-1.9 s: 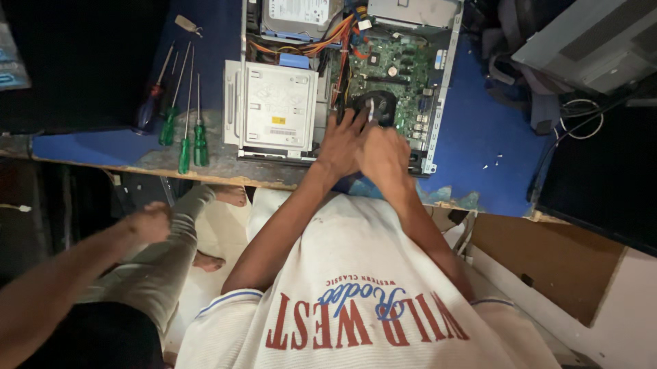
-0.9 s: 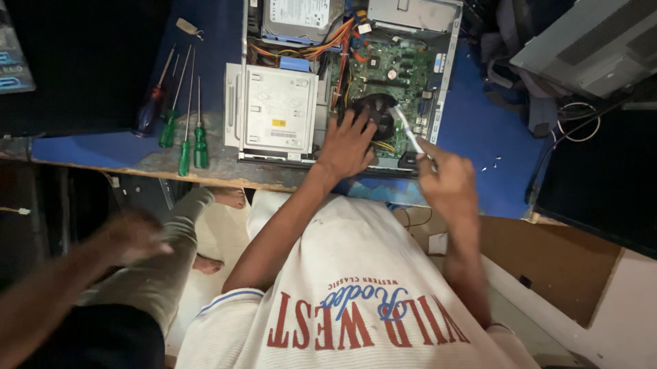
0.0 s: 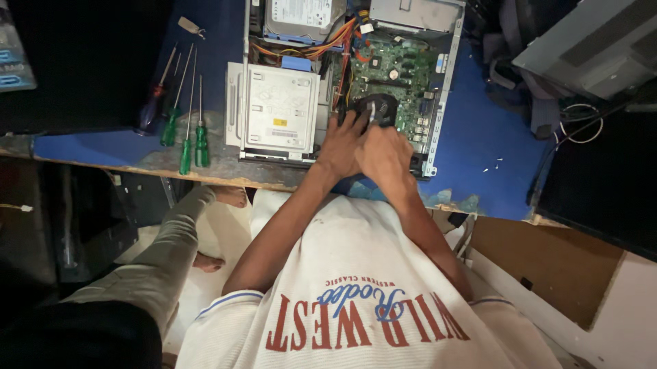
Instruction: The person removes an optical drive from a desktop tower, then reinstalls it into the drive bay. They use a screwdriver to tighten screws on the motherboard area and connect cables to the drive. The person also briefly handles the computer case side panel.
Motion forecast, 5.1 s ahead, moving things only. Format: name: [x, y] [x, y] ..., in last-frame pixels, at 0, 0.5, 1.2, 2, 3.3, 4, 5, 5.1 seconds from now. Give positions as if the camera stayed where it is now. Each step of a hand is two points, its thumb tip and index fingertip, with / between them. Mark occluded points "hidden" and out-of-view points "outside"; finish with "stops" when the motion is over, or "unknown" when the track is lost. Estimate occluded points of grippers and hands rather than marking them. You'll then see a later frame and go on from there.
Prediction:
white toothbrush: [373, 123] [410, 145] [382, 130] [377, 130] [374, 126] [412, 153] [377, 124] [370, 129]
right hand: [363, 148]/[371, 143] [418, 167]/[416, 151] [384, 155]/[385, 136] [375, 156]/[383, 152] [370, 152]/[379, 147] [424, 170]/[419, 155] [370, 152]/[380, 148] [369, 160]/[378, 151]

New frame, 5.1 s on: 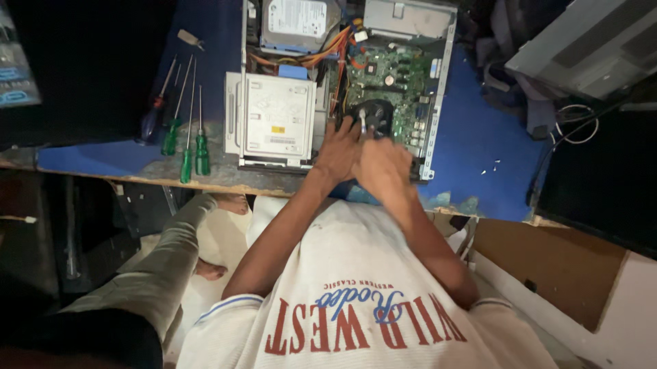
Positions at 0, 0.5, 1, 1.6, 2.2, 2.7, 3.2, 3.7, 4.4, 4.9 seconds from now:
white toothbrush: [364, 131] [411, 153] [380, 140] [371, 128] [384, 143] [383, 141] [373, 131] [371, 130] [389, 145] [370, 132]
right hand: [364, 162]/[373, 154] [418, 170]/[416, 154] [386, 156]/[383, 139] [367, 157]/[376, 153] [394, 160]/[391, 144] [395, 158]/[392, 142] [376, 140]/[374, 133] [374, 144]/[372, 139] [398, 159]/[394, 143] [368, 153]/[372, 146]

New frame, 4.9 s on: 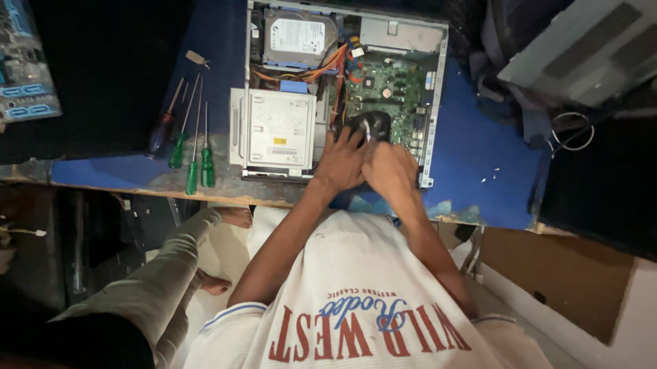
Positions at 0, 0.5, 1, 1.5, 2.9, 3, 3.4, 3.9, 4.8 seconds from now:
white toothbrush: [370, 139] [367, 137] [413, 150] [389, 149] [407, 161] [402, 159] [380, 144] [373, 138] [372, 119]
left hand: [363, 170]/[370, 140] [365, 171]/[368, 139] [366, 166]/[367, 139] [368, 169]/[369, 142] [369, 168]/[369, 143] [369, 170]/[369, 144] [369, 171]/[369, 145] [370, 168]/[372, 141] [373, 154]/[377, 119]
right hand: [369, 160]/[372, 154] [361, 161]/[371, 155] [427, 169]/[424, 153] [400, 166]/[395, 151] [417, 175]/[413, 159] [413, 173]/[409, 157] [385, 154]/[380, 144] [373, 159]/[380, 157] [371, 143]/[380, 139]

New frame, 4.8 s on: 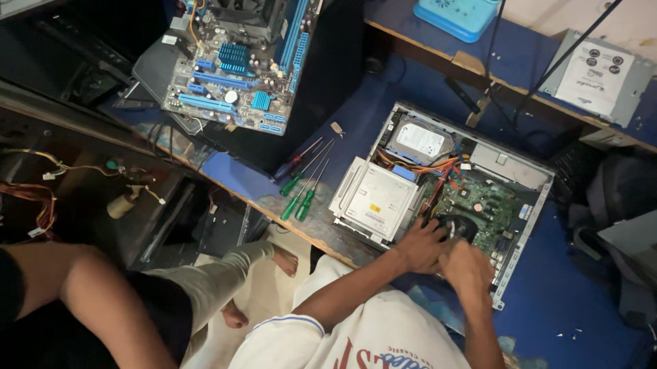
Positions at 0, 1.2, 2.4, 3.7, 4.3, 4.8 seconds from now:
white toothbrush: [452, 237] [473, 270] [475, 255] hidden [483, 262] [462, 240]
left hand: [442, 266]/[456, 238] [439, 273]/[446, 250] [439, 270]/[449, 247] [460, 244]/[469, 221] [447, 267]/[456, 244] [448, 265]/[459, 247]
right hand: [445, 256]/[454, 256] [481, 290]/[481, 276] [481, 278]/[484, 268] [472, 201]/[484, 189] [492, 283]/[494, 271] [455, 262]/[459, 267]

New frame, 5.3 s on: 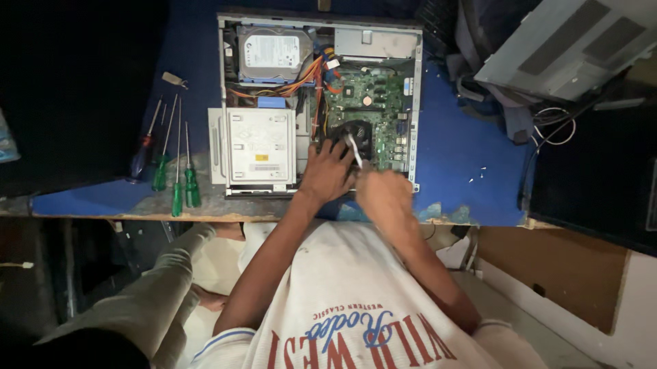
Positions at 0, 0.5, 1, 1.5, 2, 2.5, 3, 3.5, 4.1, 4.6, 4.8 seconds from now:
white toothbrush: [357, 156] [385, 121] [375, 121] [391, 121] [402, 132] [369, 118] [348, 116] [351, 102] [203, 187] [161, 150] [166, 145]
left hand: [351, 176]/[352, 149] [351, 175]/[354, 145] [349, 168]/[354, 138] [347, 171]/[351, 141] [345, 175]/[349, 146] [288, 186]/[280, 169] [210, 256]/[210, 252] [210, 231]/[212, 226] [200, 184]/[208, 192] [183, 155]/[148, 145] [180, 165]/[170, 162]
right hand: [365, 176]/[368, 179] [403, 128]/[403, 134] [386, 115]/[387, 115] [395, 121]/[396, 127] [408, 135]/[416, 143] [387, 121]/[389, 119] [357, 112]/[356, 111] [350, 114]/[356, 113] [297, 258]/[302, 249] [384, 155]/[381, 144] [418, 152]/[417, 148]

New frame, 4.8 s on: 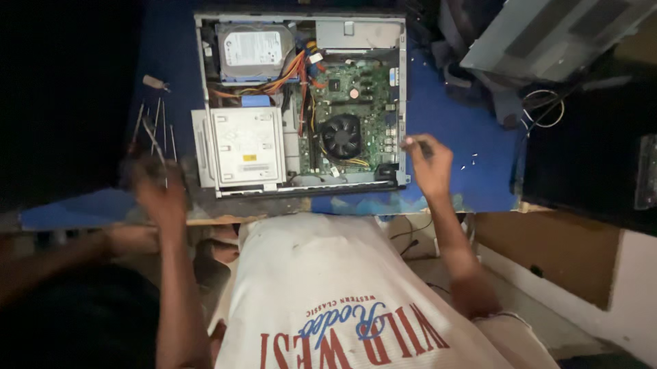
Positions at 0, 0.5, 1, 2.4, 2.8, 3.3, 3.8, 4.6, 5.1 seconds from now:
left hand: [172, 166]/[162, 163] [237, 209]/[228, 202] [214, 137]/[191, 121] [218, 115]/[186, 92] [215, 114]/[182, 94] [186, 78]/[191, 80] [184, 82]/[197, 82] [183, 84]/[192, 88] [187, 96]/[193, 105]
right hand: [410, 139]/[408, 135] [321, 153]/[316, 151] [275, 146]/[289, 121] [239, 87]/[235, 60] [244, 95]/[242, 70] [240, 88]/[238, 62] [232, 86]/[233, 64] [238, 77]/[243, 59] [299, 102]/[299, 89]

